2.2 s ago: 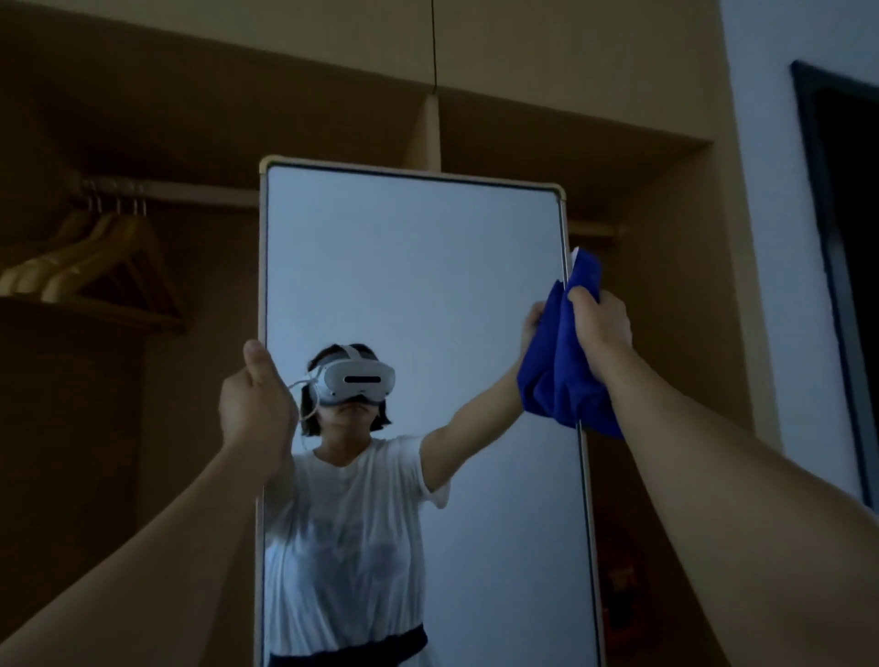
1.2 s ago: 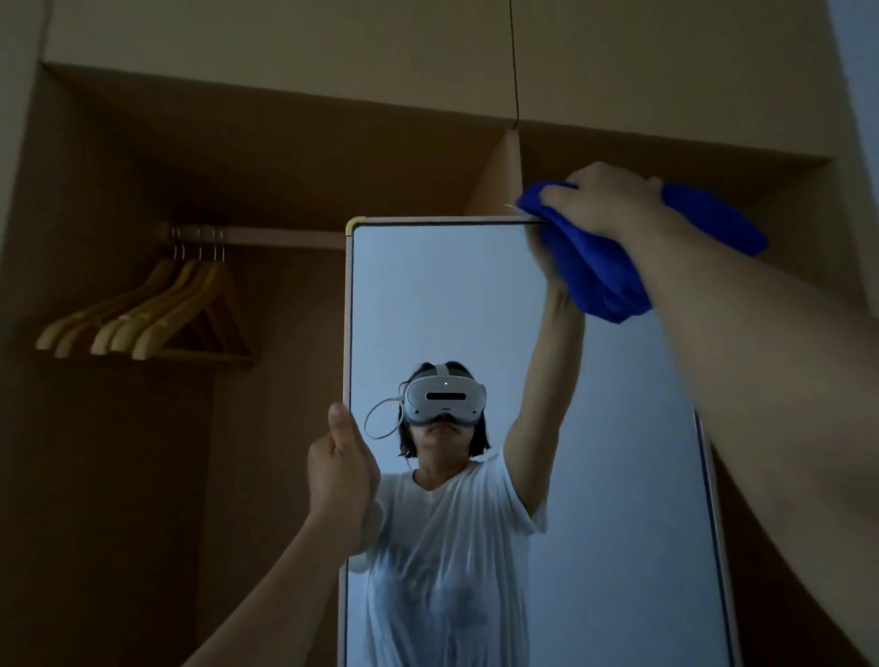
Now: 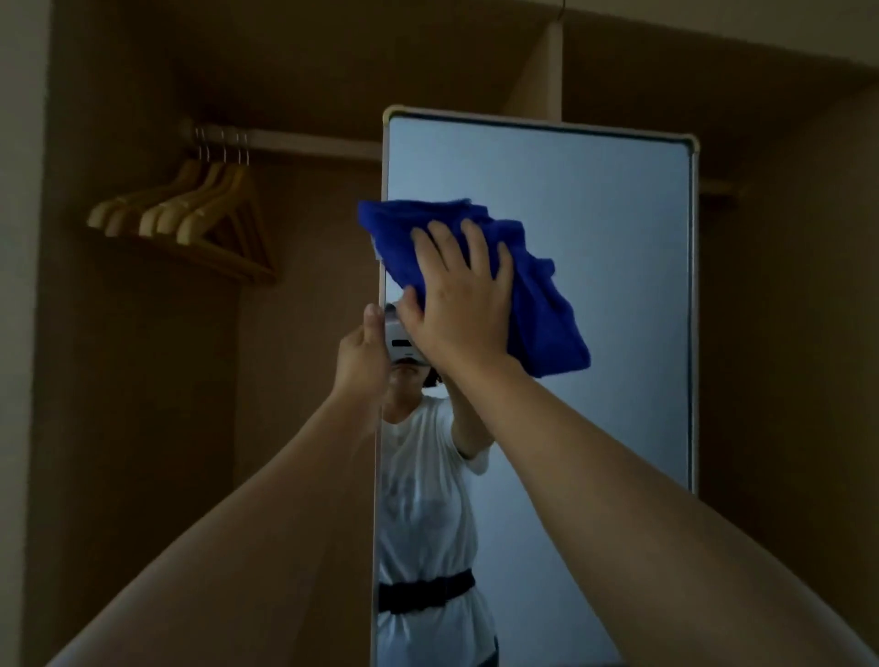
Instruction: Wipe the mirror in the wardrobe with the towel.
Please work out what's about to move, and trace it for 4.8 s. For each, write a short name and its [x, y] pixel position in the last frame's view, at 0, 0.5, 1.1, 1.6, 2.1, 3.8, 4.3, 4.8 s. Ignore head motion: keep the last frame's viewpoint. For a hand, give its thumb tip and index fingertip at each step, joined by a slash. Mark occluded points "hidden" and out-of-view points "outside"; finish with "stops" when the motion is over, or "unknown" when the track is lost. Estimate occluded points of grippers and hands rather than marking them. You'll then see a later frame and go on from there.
blue towel: [481, 279] [459, 393] [323, 313] [365, 308] [382, 324] outside outside outside
framed full-length mirror: [538, 426] [541, 476] [541, 476] [528, 452] [525, 442] hidden hidden [491, 617]
left hand: [370, 302]/[406, 329] [459, 372]/[443, 342] [320, 317]/[267, 255] [374, 256]/[366, 264] [408, 273]/[381, 265] outside outside outside
right hand: [410, 284]/[420, 231] [455, 356]/[458, 362] [646, 372]/[646, 375] [679, 396]/[659, 405] [659, 396]/[643, 409] unknown

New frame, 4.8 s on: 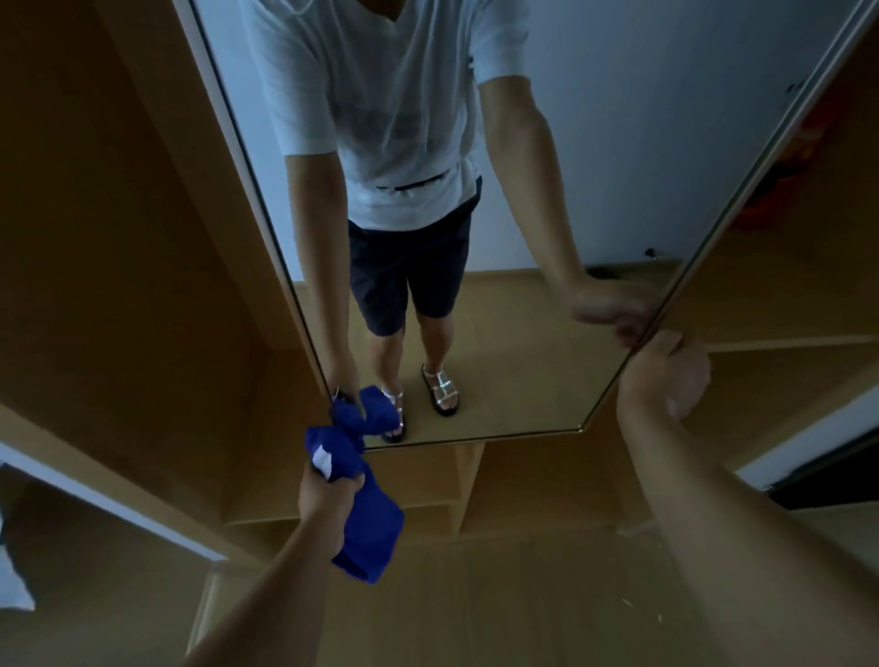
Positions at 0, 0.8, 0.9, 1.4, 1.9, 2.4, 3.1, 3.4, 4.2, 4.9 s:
blue towel: [360, 509] [601, 516] [606, 495] [636, 445] [707, 400] outside hidden hidden hidden hidden
framed full-length mirror: [481, 179] [466, 181] [466, 181] [465, 146] [465, 100] outside outside outside hidden hidden
right hand: [682, 334]/[662, 336] [602, 477]/[600, 484] [602, 459]/[601, 466] [634, 412]/[619, 407] [708, 358]/[689, 355] outside unknown

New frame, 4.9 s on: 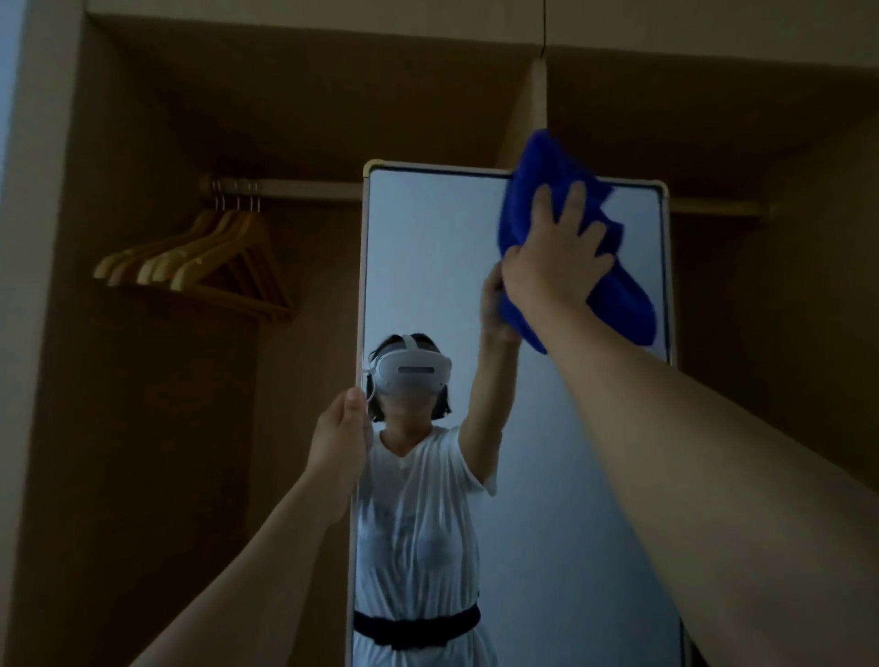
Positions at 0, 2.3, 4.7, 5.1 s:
blue towel: [566, 248] [575, 513] hidden outside
framed full-length mirror: [518, 454] [516, 487] hidden [500, 605]
left hand: [354, 387]/[369, 416] [338, 559]/[354, 575] unknown
right hand: [520, 249]/[555, 187] [526, 534]/[550, 474] unknown

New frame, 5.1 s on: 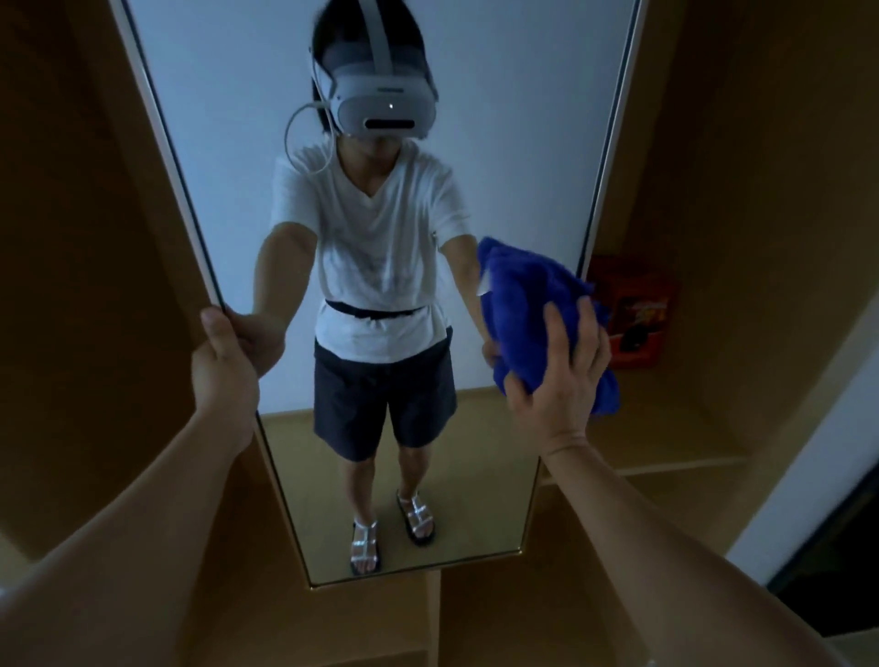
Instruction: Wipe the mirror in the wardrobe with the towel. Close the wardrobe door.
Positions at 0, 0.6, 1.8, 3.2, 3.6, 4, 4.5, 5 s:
blue towel: [541, 323] [570, 313] [563, 408] [410, 510] [399, 463] [417, 448] [421, 429] [416, 407]
framed full-length mirror: [402, 268] [401, 233] [449, 203] [352, 227] [351, 157] [339, 166] [345, 177] [335, 161]
left hand: [203, 308]/[252, 335] [219, 303]/[244, 327] [492, 467]/[511, 447] [385, 508]/[390, 515] [376, 476]/[391, 466] [380, 493]/[403, 454] [399, 426]/[387, 401] [402, 404]/[390, 373]
right hand: [512, 356]/[550, 300] [548, 335]/[610, 284] [541, 441]/[608, 353] [388, 534]/[411, 416] [393, 466]/[413, 381] [390, 461]/[404, 401] [392, 439]/[403, 389] [399, 410]/[405, 367]

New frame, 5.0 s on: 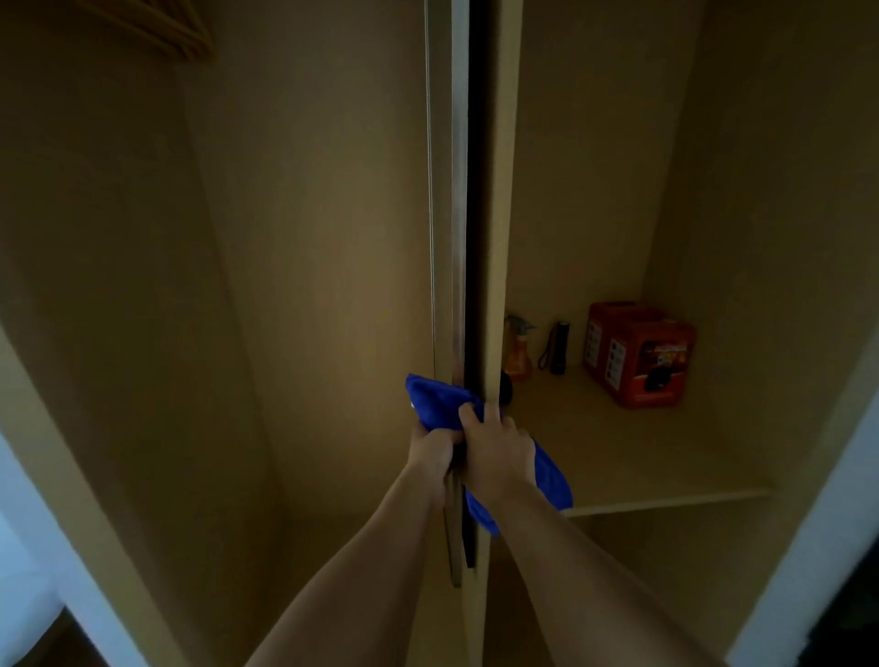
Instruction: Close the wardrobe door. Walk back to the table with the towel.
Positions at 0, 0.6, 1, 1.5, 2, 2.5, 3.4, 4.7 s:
blue towel: [475, 440] [450, 463] [400, 586] outside outside hidden outside hidden
framed full-length mirror: [448, 268] [465, 319] [465, 319] [465, 319] hidden hidden hidden hidden
left hand: [465, 438]/[453, 412] [468, 432]/[467, 468] [394, 553]/[401, 567] outside outside unknown
right hand: [461, 442]/[464, 406] [445, 473]/[458, 422] [368, 605]/[386, 525] outside outside unknown

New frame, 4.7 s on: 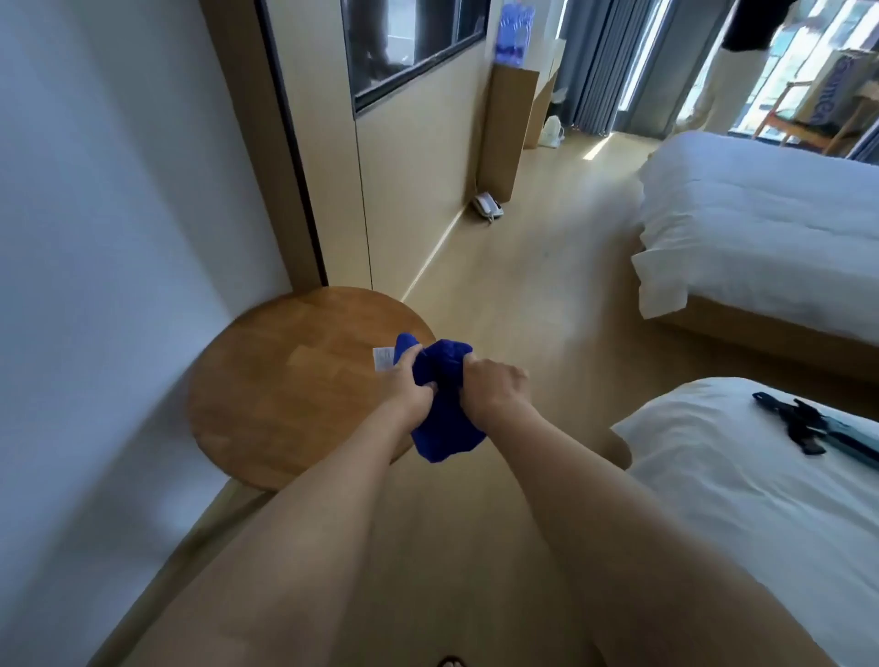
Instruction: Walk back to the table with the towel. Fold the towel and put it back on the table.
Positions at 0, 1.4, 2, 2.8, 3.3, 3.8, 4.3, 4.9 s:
blue towel: [442, 399] [336, 306] [319, 340] [316, 346] [316, 332] [316, 325] [309, 311] [295, 276]
left hand: [431, 382]/[422, 341] [323, 307]/[295, 298] [310, 349]/[273, 350] [335, 354]/[304, 338] [292, 323]/[296, 315] [298, 308]/[298, 303] [278, 300]/[280, 296] [255, 270]/[251, 265]
right hand: [470, 378]/[472, 372] [331, 292]/[341, 290] [326, 325]/[334, 323] [327, 341]/[334, 343] [320, 320]/[308, 322] [319, 298]/[293, 298] [299, 270]/[300, 274] [274, 229]/[277, 237]

